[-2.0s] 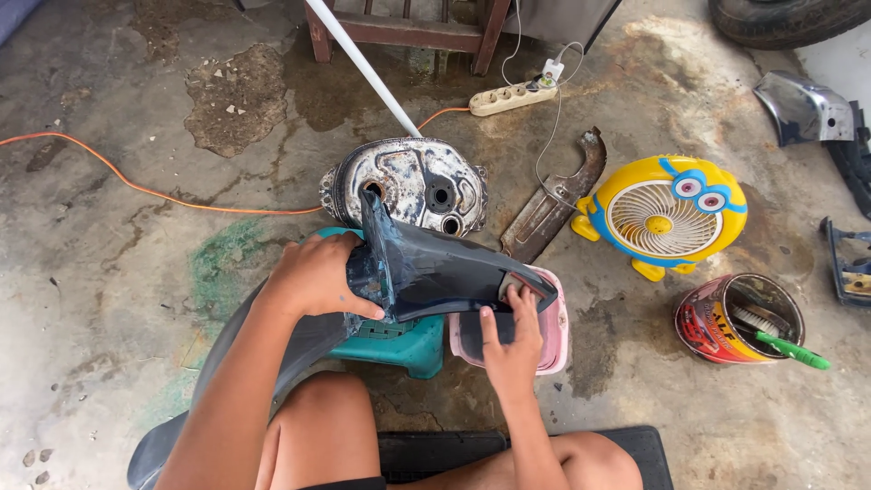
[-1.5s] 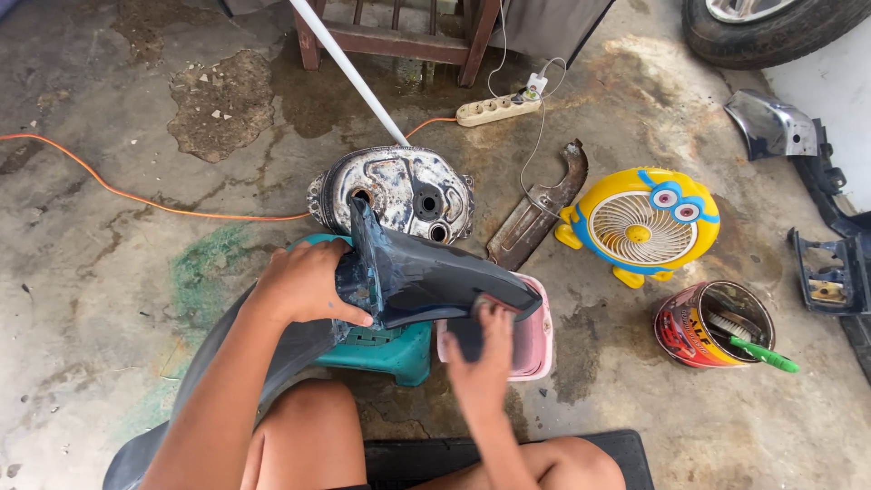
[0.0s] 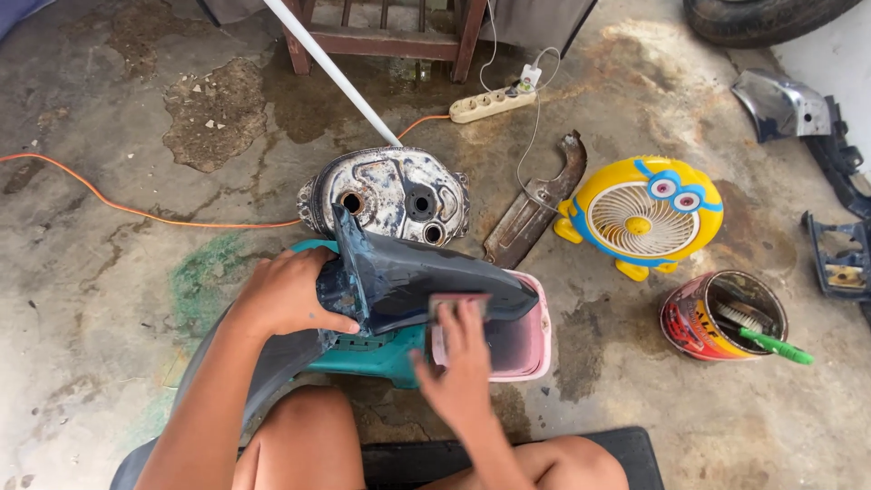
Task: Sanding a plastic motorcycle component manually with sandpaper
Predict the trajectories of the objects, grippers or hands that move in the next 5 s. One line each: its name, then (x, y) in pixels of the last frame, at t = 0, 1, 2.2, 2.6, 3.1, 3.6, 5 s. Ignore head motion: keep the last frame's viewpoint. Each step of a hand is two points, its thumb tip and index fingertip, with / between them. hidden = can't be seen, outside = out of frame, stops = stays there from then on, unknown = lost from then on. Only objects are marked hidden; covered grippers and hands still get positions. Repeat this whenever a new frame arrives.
folded reddish sandpaper: (459, 308) (506, 296) (406, 316) (398, 287) (385, 272) (374, 264) (395, 260)
left hand: (354, 331)/(330, 266) (370, 295)/(327, 278) (365, 271)/(332, 266) (354, 254)/(334, 269) (346, 246)/(333, 274) (347, 249)/(336, 264) (340, 253)/(337, 256)
right hand: (411, 350)/(442, 302) (458, 329)/(500, 296) (330, 405)/(383, 320) (340, 350)/(379, 284) (324, 333)/(364, 267) (311, 327)/(354, 263) (330, 316)/(372, 257)

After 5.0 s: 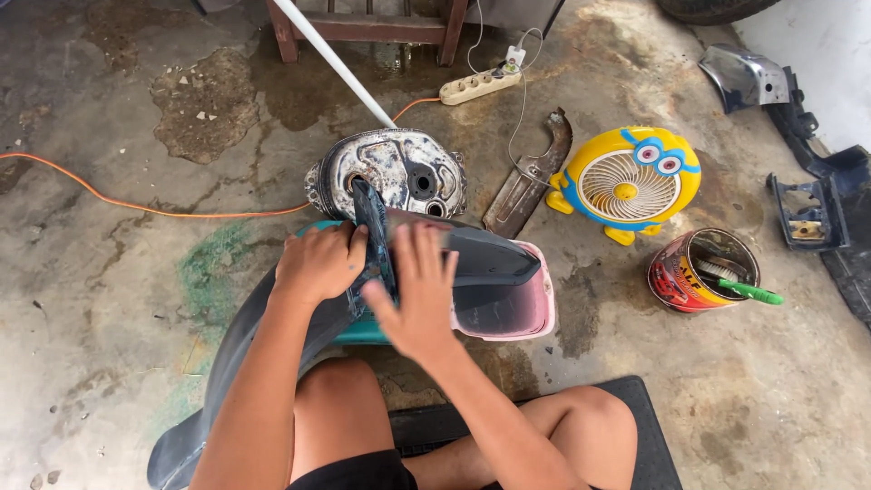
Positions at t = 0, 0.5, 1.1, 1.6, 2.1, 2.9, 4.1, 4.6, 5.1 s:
folded reddish sandpaper: (418, 227) (404, 271) (428, 247) (509, 253) (481, 268) (492, 246) (525, 257) (476, 273) (522, 260)
left hand: (361, 227)/(354, 232) (364, 227)/(352, 243) (358, 227)/(345, 244) (356, 229)/(341, 248) (352, 222)/(346, 252) (375, 236)/(347, 248) (370, 244)/(342, 252) (374, 249)/(344, 251) (384, 285)/(354, 265)
right hand: (363, 282)/(395, 227) (371, 331)/(382, 277) (378, 309)/(406, 247) (477, 277)/(499, 248) (433, 311)/(465, 268) (461, 287)/(484, 250) (483, 280)/(515, 253) (430, 321)/(462, 275) (496, 285)/(513, 262)

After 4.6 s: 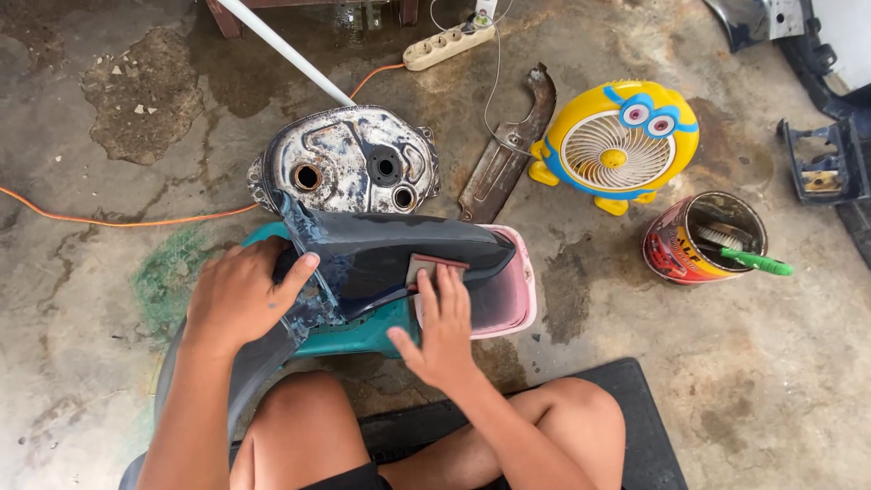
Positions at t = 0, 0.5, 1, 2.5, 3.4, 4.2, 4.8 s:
folded reddish sandpaper: (435, 269) (490, 249) (448, 257) (441, 258) (411, 250) (394, 276) (471, 240)
left hand: (308, 258)/(282, 259) (324, 298)/(293, 274) (308, 261)/(284, 259) (304, 249)/(281, 256) (289, 231)/(285, 253) (295, 239)/(283, 254) (294, 238)/(281, 265)
right hand: (387, 329)/(420, 274) (462, 279)/(480, 251) (400, 301)/(439, 258) (413, 305)/(432, 262) (369, 304)/(402, 250) (348, 358)/(379, 282) (438, 285)/(465, 245)

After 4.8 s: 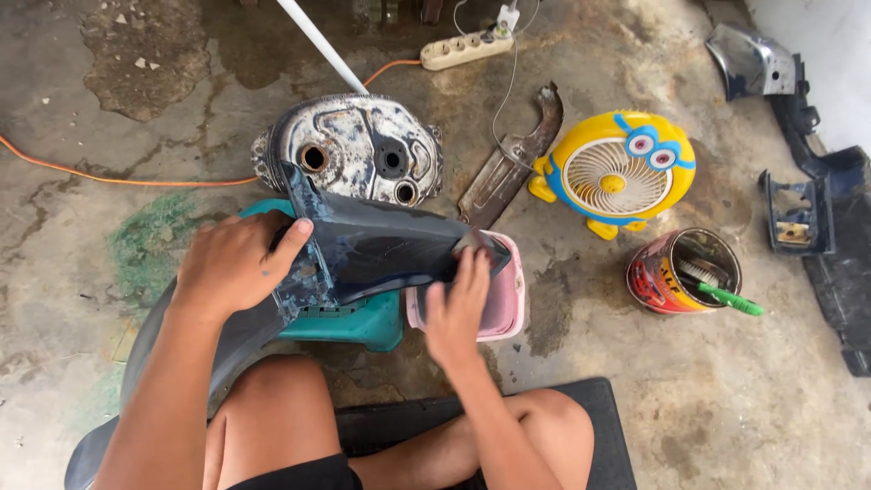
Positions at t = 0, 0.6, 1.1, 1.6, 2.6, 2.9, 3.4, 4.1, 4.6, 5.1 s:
folded reddish sandpaper: (474, 245) (490, 255) (441, 268) (482, 250) (514, 252) (517, 255) (493, 260) (441, 265) (487, 247) (453, 258)
right hand: (436, 285)/(467, 249) (457, 280)/(487, 256) (400, 315)/(428, 269) (452, 276)/(475, 250) (482, 265)/(505, 249) (491, 269)/(514, 255) (462, 288)/(487, 269) (394, 312)/(427, 268) (461, 275)/(491, 252) (412, 295)/(448, 261)

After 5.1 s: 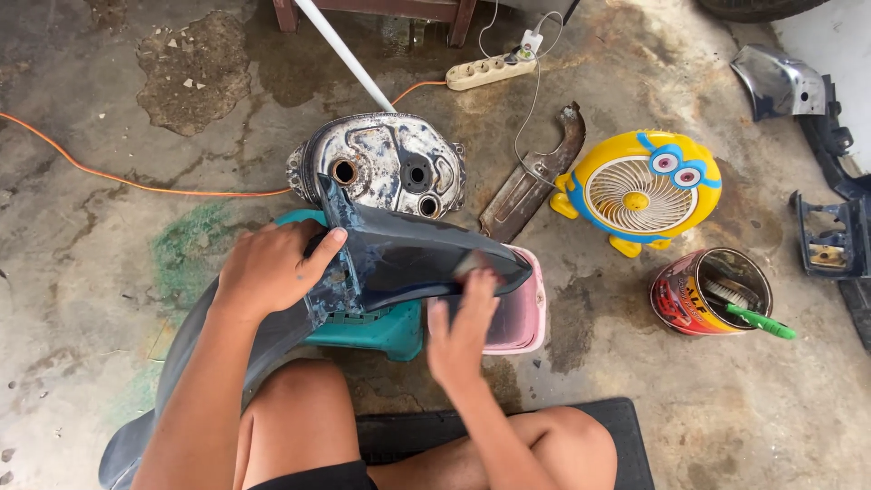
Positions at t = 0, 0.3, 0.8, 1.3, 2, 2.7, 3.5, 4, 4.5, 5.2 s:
folded reddish sandpaper: (476, 268) (513, 259) (458, 276) (451, 272) (435, 278) (461, 273) (454, 277) (486, 264) (511, 260) (502, 263)
left hand: (339, 231)/(318, 241) (340, 235)/(320, 242) (340, 233)/(320, 240) (335, 227)/(318, 236) (338, 227)/(319, 235) (337, 228)/(315, 246) (338, 224)/(305, 266) (337, 229)/(316, 246) (340, 232)/(316, 245) (340, 232)/(304, 257)
right hand: (436, 303)/(472, 270) (481, 287)/(510, 264) (409, 325)/(451, 282) (427, 314)/(442, 274) (389, 340)/(426, 284) (416, 310)/(461, 272) (412, 328)/(445, 276) (448, 296)/(477, 258) (474, 281)/(508, 257) (468, 285)/(495, 258)

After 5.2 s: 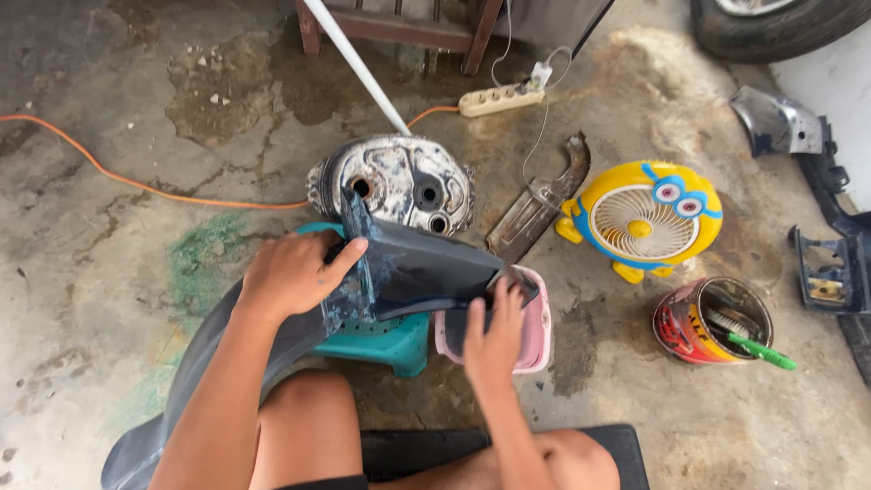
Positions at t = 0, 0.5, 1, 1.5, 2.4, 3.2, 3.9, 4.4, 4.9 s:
folded reddish sandpaper: (510, 283) (471, 306) (511, 291) (489, 299) (483, 291) (457, 286) (435, 293) (433, 284) (411, 290)
left hand: (360, 245)/(322, 268) (360, 245)/(326, 270) (362, 242)/(337, 251) (360, 244)/(325, 271) (358, 239)/(323, 271) (361, 245)/(324, 268) (365, 251)/(329, 262) (365, 252)/(330, 260) (362, 246)/(338, 254)
right hand: (477, 303)/(504, 278) (430, 338)/(461, 303) (473, 305)/(504, 290) (461, 320)/(489, 300) (451, 318)/(482, 294) (416, 325)/(446, 287) (397, 335)/(424, 292) (389, 333)/(428, 284) (372, 344)/(394, 290)

